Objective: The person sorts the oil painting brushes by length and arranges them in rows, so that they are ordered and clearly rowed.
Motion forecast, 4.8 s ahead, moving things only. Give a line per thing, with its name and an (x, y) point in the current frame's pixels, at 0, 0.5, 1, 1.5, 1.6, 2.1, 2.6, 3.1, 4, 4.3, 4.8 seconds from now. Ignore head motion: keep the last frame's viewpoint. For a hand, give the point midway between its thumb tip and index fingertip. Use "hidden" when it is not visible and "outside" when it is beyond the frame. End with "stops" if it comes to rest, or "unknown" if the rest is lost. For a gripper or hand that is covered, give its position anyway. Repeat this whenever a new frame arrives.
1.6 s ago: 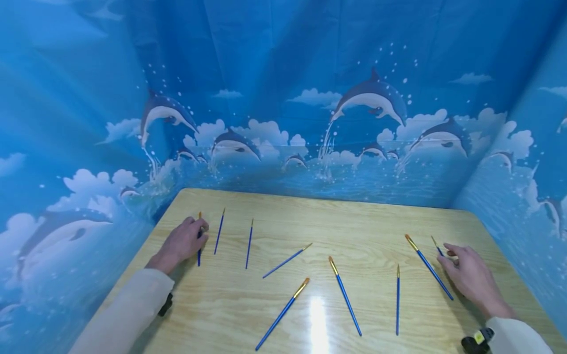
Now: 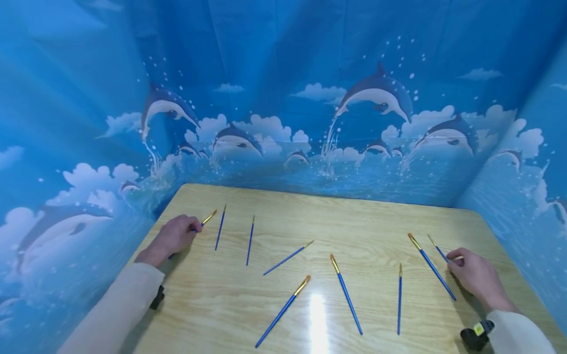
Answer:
short thin blue paintbrush: (447, 260) (448, 264) (445, 262) (443, 260) (443, 260) (444, 256) (428, 243) (402, 232) (348, 220) (339, 219) (330, 220)
long thick blue paintbrush: (431, 266) (431, 266) (431, 266) (423, 270) (420, 271) (415, 275) stops

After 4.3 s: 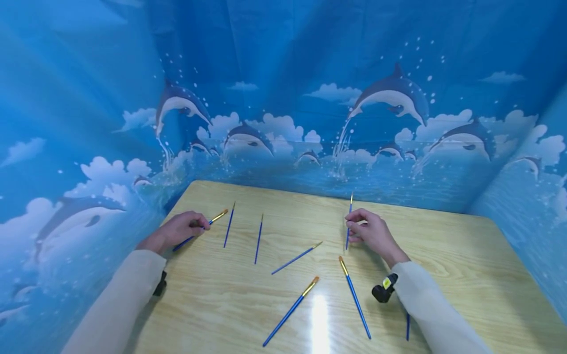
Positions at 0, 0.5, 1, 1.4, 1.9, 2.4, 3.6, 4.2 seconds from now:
short thin blue paintbrush: (349, 221) (339, 222) (337, 226) stops
right hand: (346, 221) (335, 220) (333, 225) (333, 225) (339, 219) (352, 221) (404, 248) (414, 262)

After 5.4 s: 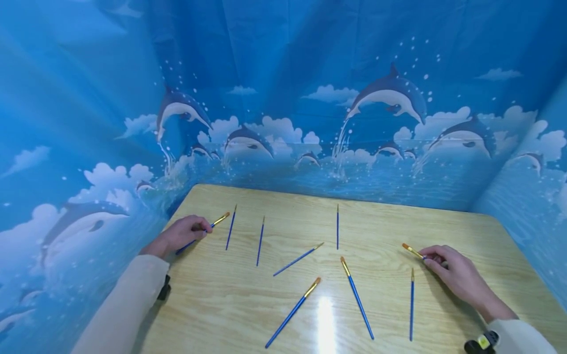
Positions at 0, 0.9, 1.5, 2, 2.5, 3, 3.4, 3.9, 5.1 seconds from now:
long thick blue paintbrush: (439, 269) (413, 269) (388, 284) (382, 297) stops
medium thin blue paintbrush: (412, 304) (412, 304) (412, 304) (412, 304) (412, 304) (412, 304) (412, 304) (408, 306) (420, 288)
right hand: (422, 256) (400, 249) (381, 268) (374, 282) (372, 287) (372, 288) (387, 275) (406, 283) (414, 282)

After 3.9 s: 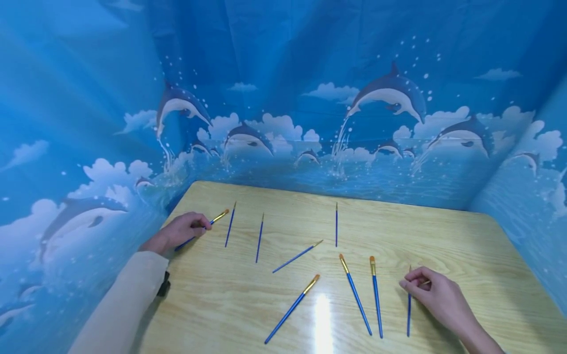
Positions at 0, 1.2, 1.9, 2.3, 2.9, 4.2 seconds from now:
medium thin blue paintbrush: (409, 300) (420, 284) (422, 285) (423, 284) (423, 282) (409, 268)
right hand: (403, 280) (411, 279) (415, 280) (414, 280) (414, 278) (402, 255)

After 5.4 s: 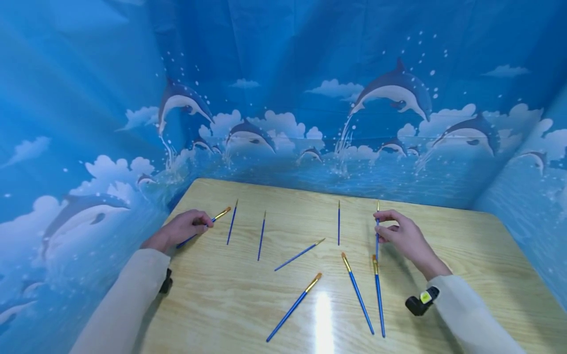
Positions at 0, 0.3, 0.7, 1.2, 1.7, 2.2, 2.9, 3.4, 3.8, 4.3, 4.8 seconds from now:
medium thin blue paintbrush: (377, 233) (371, 223) (368, 218) (356, 219) (348, 221) stops
right hand: (374, 221) (369, 215) (363, 212) (351, 213) (345, 217) (343, 220) (343, 219) (343, 219) (347, 216) (339, 211) (325, 221)

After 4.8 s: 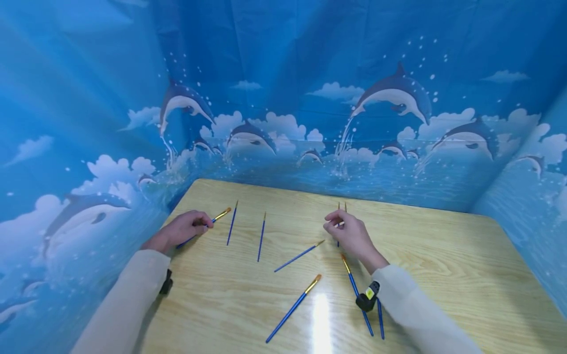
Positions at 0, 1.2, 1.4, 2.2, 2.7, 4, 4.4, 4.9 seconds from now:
slender blue paintbrush: (299, 256) (298, 253) (297, 251) (300, 248) (303, 245) (301, 243) (302, 236) (304, 231)
right hand: (325, 223) (301, 248) (299, 246) (293, 237) (296, 238) (295, 240) (295, 234) (298, 224)

